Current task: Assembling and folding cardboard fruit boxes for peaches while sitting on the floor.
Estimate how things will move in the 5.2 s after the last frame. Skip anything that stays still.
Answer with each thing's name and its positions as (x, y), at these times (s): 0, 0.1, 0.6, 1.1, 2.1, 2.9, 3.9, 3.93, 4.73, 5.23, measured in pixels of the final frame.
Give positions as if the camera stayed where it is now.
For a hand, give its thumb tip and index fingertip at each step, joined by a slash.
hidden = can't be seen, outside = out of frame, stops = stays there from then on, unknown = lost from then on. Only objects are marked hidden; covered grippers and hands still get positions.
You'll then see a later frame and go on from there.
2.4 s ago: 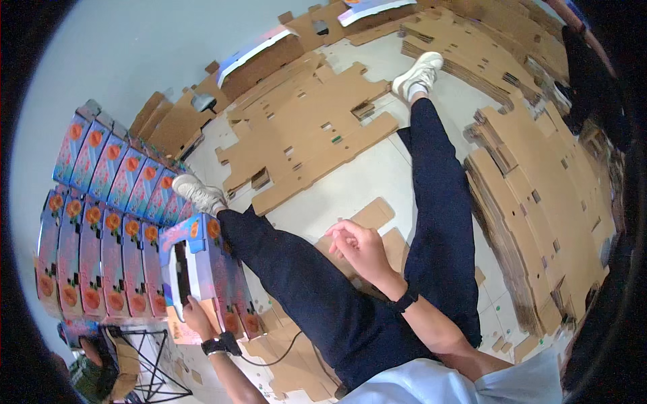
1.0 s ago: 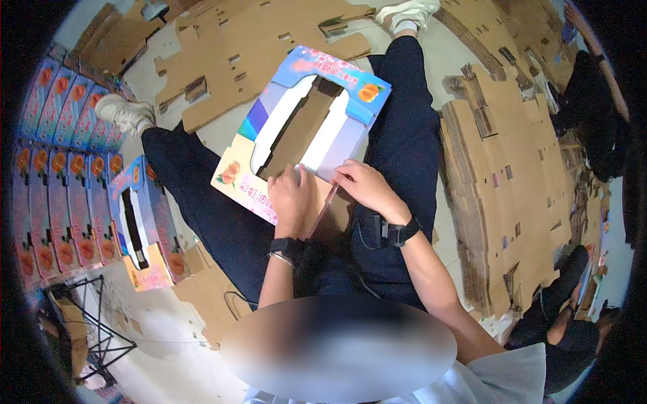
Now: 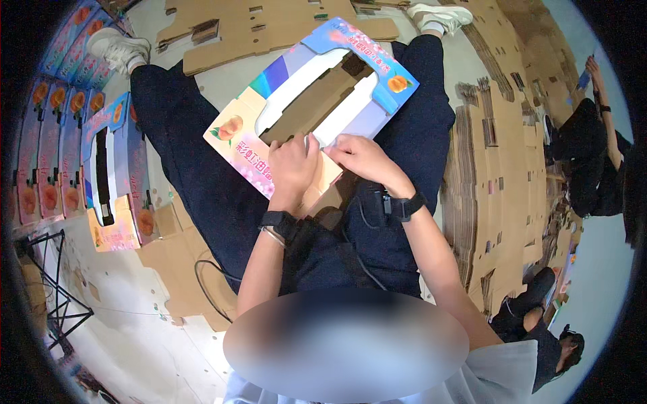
printed cardboard peach box: (313, 109) (312, 108) (313, 106) (312, 107) (312, 108) (310, 89) (272, 114) (266, 119) (249, 151) (244, 156)
left hand: (312, 137)/(303, 148) (312, 136)/(302, 148) (312, 137)/(302, 149) (312, 137)/(301, 145) (311, 136)/(301, 144) (299, 109)/(312, 120) (358, 98)/(350, 66) (335, 114)/(333, 76) (272, 154)/(252, 158) (296, 161)/(270, 169)
right hand: (328, 150)/(340, 158) (329, 153)/(340, 161) (341, 165)/(337, 185) (379, 112)/(399, 82) (391, 113)/(389, 86) (400, 130)/(393, 105) (389, 201)/(410, 120) (394, 199)/(406, 119) (364, 156)/(363, 116) (333, 211)/(313, 192)

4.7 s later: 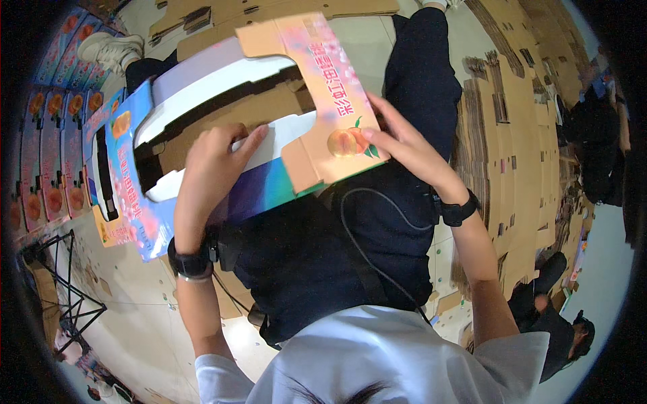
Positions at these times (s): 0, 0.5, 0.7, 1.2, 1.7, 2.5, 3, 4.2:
printed cardboard peach box: (241, 131) (239, 138) (239, 136) (243, 133) (257, 125) (208, 137) (241, 152) (260, 146)
left hand: (266, 133)/(247, 139) (294, 139)/(268, 150) (290, 136)/(271, 125) (189, 155)/(183, 151) (187, 173)/(182, 167) (210, 199)/(183, 183) (303, 182)/(290, 146) (309, 184)/(300, 157)
right hand: (364, 129)/(363, 88) (335, 191)/(313, 172) (331, 190)/(318, 182) (339, 174)/(331, 165) (421, 100)/(405, 73) (263, 150)/(269, 105) (307, 132)/(307, 122) (346, 113)/(356, 143)

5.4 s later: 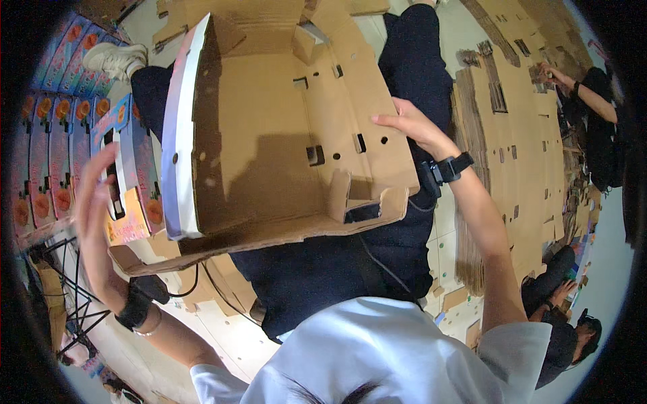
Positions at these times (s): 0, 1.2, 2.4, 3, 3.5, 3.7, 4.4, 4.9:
printed cardboard peach box: (278, 141) (242, 95) outside outside stops
printed cardboard peach box: (124, 172) (124, 172) (124, 172) (124, 172) (124, 172) (123, 169) (102, 120) (194, 117)
left hand: (111, 199)/(116, 159) (123, 234)/(123, 211) (196, 160)/(191, 153) (192, 159)/(189, 153) (132, 185)/(124, 189) (132, 187)/(127, 196) (101, 162)/(108, 177) (229, 140)/(214, 158)
right hand: (374, 115)/(370, 100) (425, 93)/(414, 86) (271, 26)/(273, 31) (283, 41)/(278, 59) (311, 71)/(304, 81) (285, 96)/(281, 107) (303, 98)/(293, 107) (272, 159)/(267, 149)

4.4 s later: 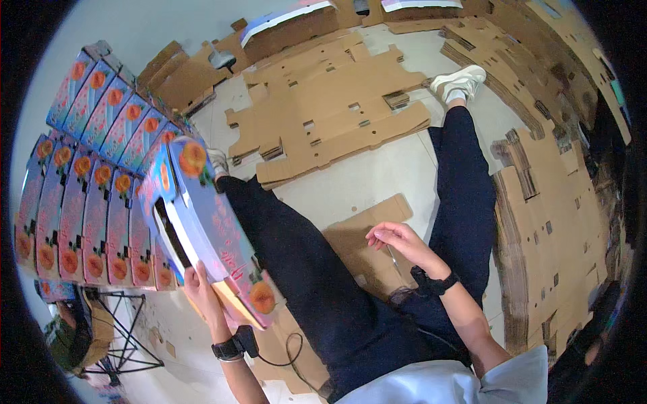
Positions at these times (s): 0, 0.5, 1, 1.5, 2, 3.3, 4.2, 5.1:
printed cardboard peach box: (202, 230) (294, 252) (298, 258) (294, 257) (290, 259) (294, 262) (297, 305) (298, 305)
left hand: (200, 263)/(206, 275) (320, 265)/(307, 277) (318, 274)/(320, 277) (312, 272)/(313, 285) (306, 272)/(308, 288) (249, 271)/(236, 259) (301, 306)/(300, 300) (344, 303)/(338, 298)
right hand: (375, 233)/(368, 238) (357, 283)/(352, 277) (349, 302)/(351, 297) (338, 308)/(351, 300) (332, 309)/(346, 303) (324, 339)/(303, 314) (345, 285)/(310, 284) (362, 284)/(351, 265)

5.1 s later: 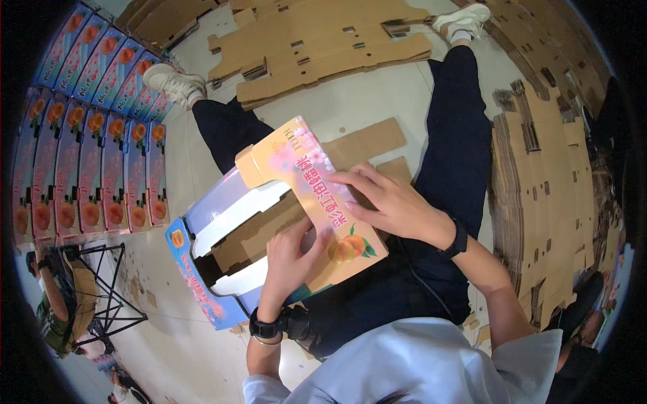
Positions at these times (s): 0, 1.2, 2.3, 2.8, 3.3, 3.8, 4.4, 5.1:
printed cardboard peach box: (273, 227) (269, 227) (275, 217) (275, 215) (271, 202) (265, 182) (276, 182) (252, 179)
left hand: (329, 230)/(322, 225) (295, 233)/(284, 220) (310, 229)/(297, 212) (311, 227)/(298, 211) (222, 250)/(216, 238) (262, 231)/(254, 233) (254, 230)/(254, 243) (232, 243)/(235, 253)
right hand: (351, 207)/(339, 182) (343, 257)/(310, 225) (346, 243)/(342, 239) (348, 247)/(345, 240) (347, 219)/(342, 209) (288, 245)/(300, 241) (291, 254)/(307, 260) (308, 286)/(307, 253)

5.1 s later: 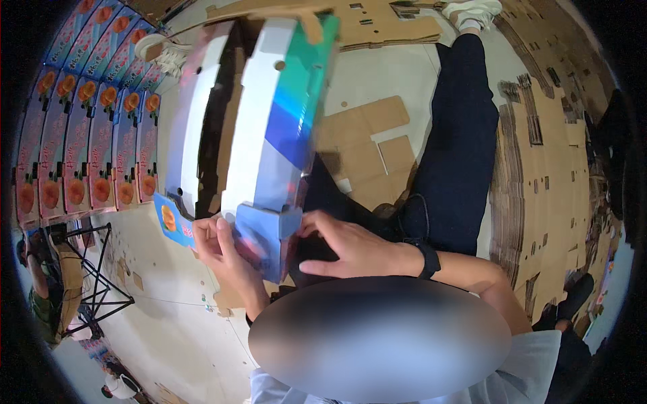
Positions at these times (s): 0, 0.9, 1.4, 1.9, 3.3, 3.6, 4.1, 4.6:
printed cardboard peach box: (248, 146) (285, 175) (273, 184) (280, 190) (275, 161) (271, 177) (261, 168) (263, 160)
left hand: (223, 217)/(225, 228) (172, 303)/(202, 291) (136, 288)/(129, 269) (166, 296)/(161, 275) (154, 290)/(151, 274) (167, 295)/(170, 286) (194, 299)/(203, 287) (248, 250)/(262, 241)
right hand: (305, 266)/(304, 230) (382, 97)/(382, 60) (389, 176)/(396, 149) (402, 226)/(402, 222) (387, 191)/(367, 163) (390, 128)/(386, 108) (438, 161)/(442, 158) (389, 222)/(354, 213)

